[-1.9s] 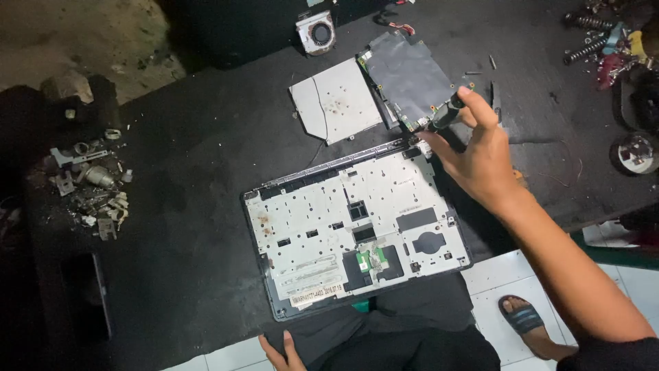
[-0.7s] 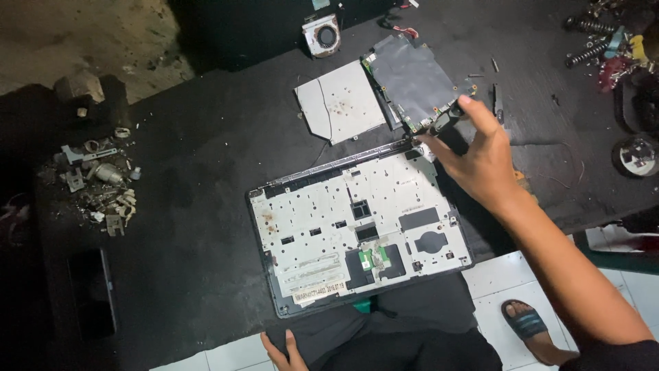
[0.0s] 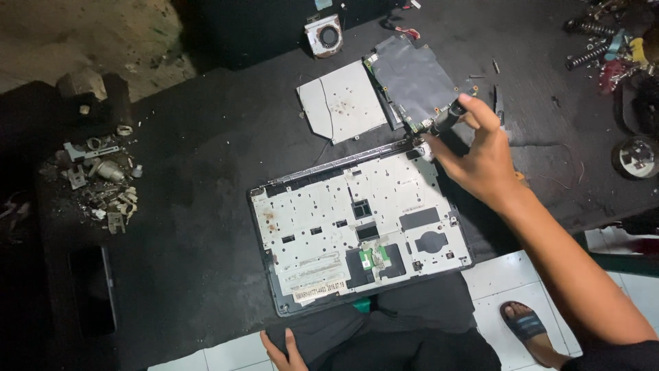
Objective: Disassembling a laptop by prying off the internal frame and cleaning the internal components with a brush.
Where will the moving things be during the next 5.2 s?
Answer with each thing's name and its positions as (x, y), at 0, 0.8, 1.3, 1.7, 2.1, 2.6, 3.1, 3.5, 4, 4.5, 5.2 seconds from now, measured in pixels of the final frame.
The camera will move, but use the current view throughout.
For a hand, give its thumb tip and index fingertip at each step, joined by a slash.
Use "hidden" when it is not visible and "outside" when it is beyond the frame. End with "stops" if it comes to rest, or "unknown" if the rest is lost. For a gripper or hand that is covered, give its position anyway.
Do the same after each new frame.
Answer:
black and white screwdriver: (447, 118) (444, 121) (443, 121) (444, 124) (454, 120) (510, 181) (489, 256) (472, 217) (421, 213) (429, 219) (249, 166)
left hand: (283, 328)/(263, 335) (284, 329)/(262, 336) (284, 329)/(263, 335) (284, 329)/(263, 336) (279, 331)/(262, 335) outside/(347, 355) (385, 284)/(401, 279) (363, 226)/(373, 225) (321, 112)/(319, 111) (310, 158)/(316, 157) (315, 250)/(298, 231)
right hand: (429, 138)/(460, 104) (429, 139)/(457, 100) (429, 138)/(461, 102) (431, 140)/(464, 106) (431, 141)/(470, 106) (474, 186)/(569, 159) (452, 265)/(543, 230) (443, 224)/(532, 200) (401, 234)/(442, 192) (409, 228)/(468, 206) (250, 183)/(249, 143)

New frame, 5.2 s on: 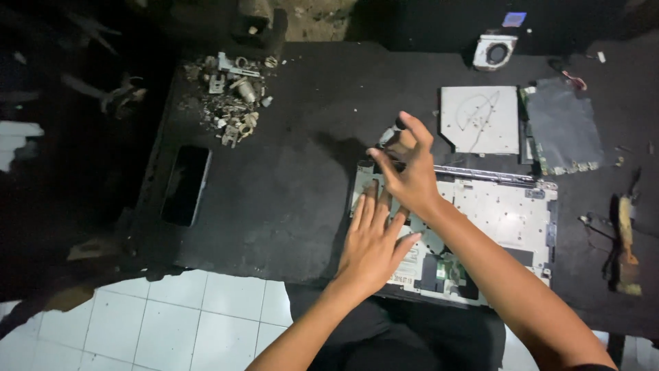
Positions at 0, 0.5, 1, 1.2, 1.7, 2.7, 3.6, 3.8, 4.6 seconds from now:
black and white screwdriver: (388, 137) (401, 138) outside (597, 238) (589, 235) (585, 234) (521, 197) (393, 144) (378, 144)
thin black wire: (484, 116) (484, 116) (484, 116) (498, 117) (494, 117) (423, 116) (436, 113) stops
left hand: (423, 236)/(406, 214) (424, 235)/(412, 205) (483, 121)/(476, 108) (499, 108)/(485, 102) (496, 105)/(485, 103) (407, 71)/(404, 72) (428, 256)/(406, 198) (428, 252)/(411, 206) (425, 246)/(412, 215)
right hand: (377, 152)/(404, 116) (384, 154)/(418, 123) (622, 223)/outside (567, 239)/(643, 227) (560, 240)/(630, 223) (558, 239)/(628, 221) (479, 194)/(579, 188) (378, 162)/(406, 122) (369, 158)/(388, 126)

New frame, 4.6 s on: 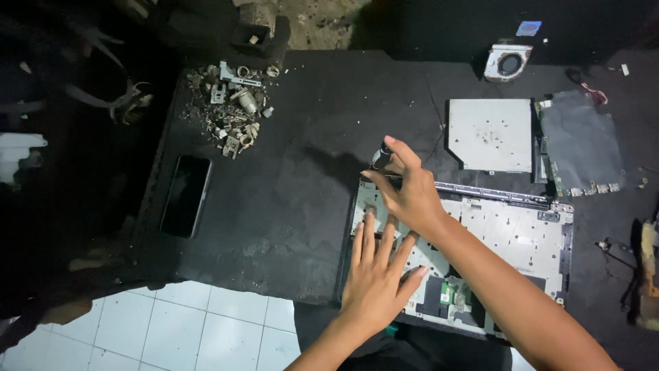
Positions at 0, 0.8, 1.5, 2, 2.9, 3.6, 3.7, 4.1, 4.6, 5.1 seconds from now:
black and white screwdriver: (380, 160) (376, 173) (376, 171) (385, 166) (378, 167) (376, 167) (373, 174) (380, 165) (390, 150) (514, 223)
left hand: (427, 270)/(414, 235) (426, 269)/(419, 238) (425, 273)/(419, 240) (429, 271)/(424, 237) (426, 269)/(420, 235) (426, 269)/(421, 236) (426, 270)/(420, 237) (425, 271)/(420, 237) (424, 273)/(420, 239) (400, 251)/(401, 228)
right hand: (370, 173)/(390, 142) (362, 182)/(366, 162) (366, 185)/(382, 150) (369, 182)/(388, 144) (378, 179)/(380, 149) (380, 182)/(379, 150) (372, 185)/(373, 156) (372, 180)/(386, 147) (374, 167)/(405, 122) (473, 236)/(558, 201)

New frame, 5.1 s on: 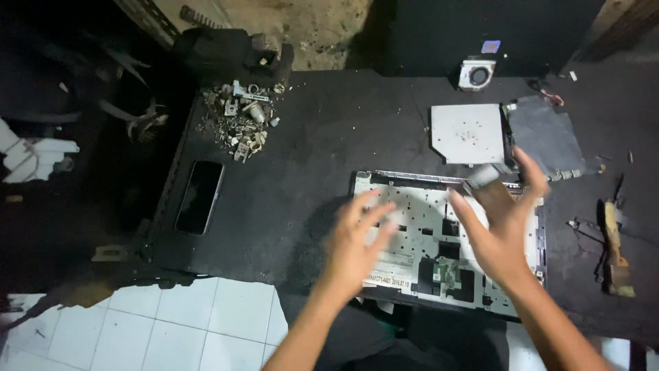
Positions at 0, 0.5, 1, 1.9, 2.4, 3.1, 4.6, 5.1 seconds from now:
black and white screwdriver: (482, 179) (543, 254) (541, 255) (540, 257) (537, 257) (519, 258) (508, 260) (534, 266)
left hand: (393, 223)/(394, 206) (367, 174)/(367, 170) (370, 173)/(364, 174) (370, 178)/(368, 169) (369, 174)/(366, 172) (401, 120)/(393, 120) (451, 123)/(459, 115) (462, 192)/(465, 187)
right hand: (452, 197)/(511, 155) (497, 266)/(557, 244) (490, 271)/(543, 248) (491, 271)/(539, 249) (487, 273)/(538, 249) (478, 275)/(527, 249) (469, 281)/(513, 256) (487, 281)/(542, 265)

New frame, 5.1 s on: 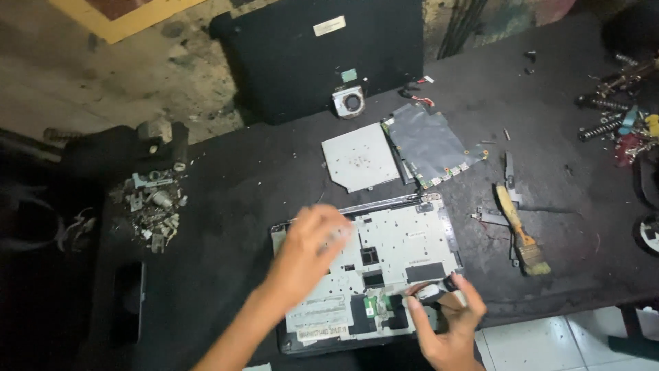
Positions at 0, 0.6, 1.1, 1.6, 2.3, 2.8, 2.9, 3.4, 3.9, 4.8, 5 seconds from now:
black and white screwdriver: (430, 291) (438, 263) (439, 270) (576, 195) (539, 188) stops
wooden-handled paintbrush: (519, 231) (519, 231) (519, 231) (519, 231) (510, 212) (480, 229) (463, 225) (428, 274) (394, 251) (273, 234) (266, 327)
left hand: (347, 237)/(351, 229) (371, 320)/(366, 277) (372, 322)/(368, 277) (372, 324)/(368, 278) (374, 322)/(369, 276) (373, 322)/(367, 276) (373, 322)/(367, 276) (373, 324)/(368, 278) (346, 308)/(351, 287) (366, 329)/(373, 296) (370, 327)/(365, 294)
right hand: (411, 307)/(452, 277) (412, 294)/(418, 260) (416, 299)/(423, 262) (529, 218)/(543, 189) (516, 215)/(551, 213) (486, 227)/(479, 238) (467, 231)/(462, 228) (442, 287)/(426, 282) (400, 259)/(390, 248) (274, 240)/(271, 231) (259, 341)/(263, 330)

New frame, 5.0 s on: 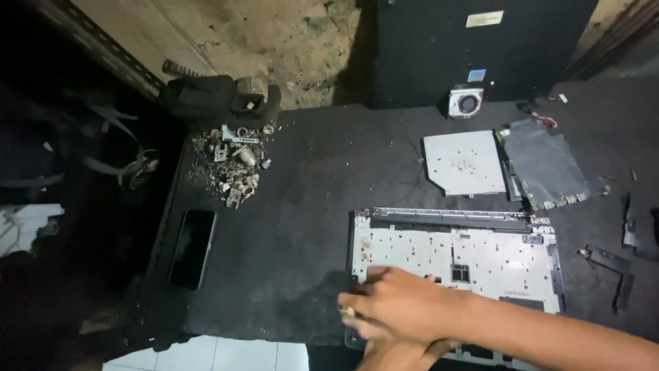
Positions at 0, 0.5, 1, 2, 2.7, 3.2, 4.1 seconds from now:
wooden-handled paintbrush: (350, 310) (419, 234) (481, 247) outside (621, 298) outside outside
laptop chassis with silver internal frame: (457, 289) (457, 289) (458, 286) (450, 283) (435, 281) (438, 281) (453, 282)
left hand: (455, 340)/(438, 302) (400, 344)/(409, 341) (385, 322)/(397, 249) (365, 331)/(398, 253) (355, 331)/(376, 252) (359, 328)/(381, 253) (371, 326)/(394, 252)
right hand: (348, 323)/(347, 312) (409, 239)/(407, 232) (475, 267)/(465, 246) outside (582, 299)/(584, 283) outside outside/(429, 370)

